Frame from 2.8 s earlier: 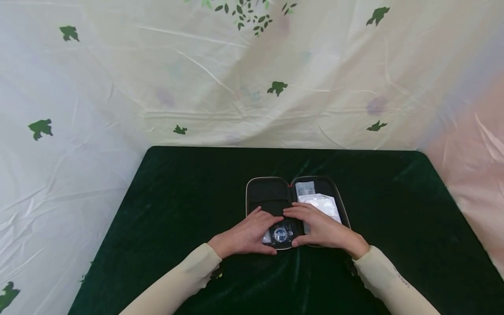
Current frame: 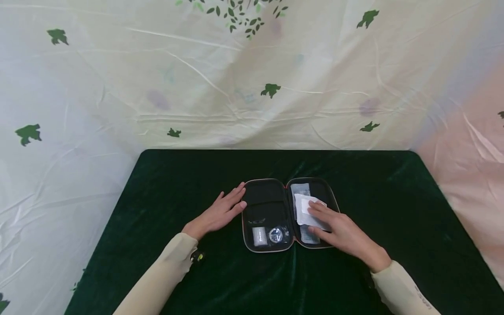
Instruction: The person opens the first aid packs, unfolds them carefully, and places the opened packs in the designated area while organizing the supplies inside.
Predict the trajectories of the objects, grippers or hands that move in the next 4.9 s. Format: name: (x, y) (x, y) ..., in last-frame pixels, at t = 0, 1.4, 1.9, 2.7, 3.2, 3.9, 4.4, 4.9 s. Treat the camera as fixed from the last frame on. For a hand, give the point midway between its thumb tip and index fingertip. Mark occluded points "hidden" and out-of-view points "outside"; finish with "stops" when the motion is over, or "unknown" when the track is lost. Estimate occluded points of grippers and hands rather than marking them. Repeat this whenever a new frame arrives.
square white foil packet: (312, 213) (285, 214) (284, 214) (272, 220) (266, 218) (266, 210) (265, 206) (264, 204)
left hand: (246, 195) (255, 200) stops
right hand: (309, 219) (284, 225) (282, 225) (269, 230) (262, 227) (266, 229) (266, 224) unknown

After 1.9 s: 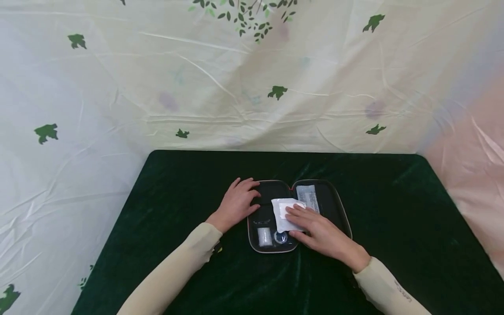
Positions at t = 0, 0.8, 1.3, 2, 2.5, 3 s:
square white foil packet: (290, 215) (278, 221) (272, 218) (271, 211) (270, 207) (270, 205)
right hand: (288, 226) (275, 230) (268, 227) (272, 229) (271, 224) unknown

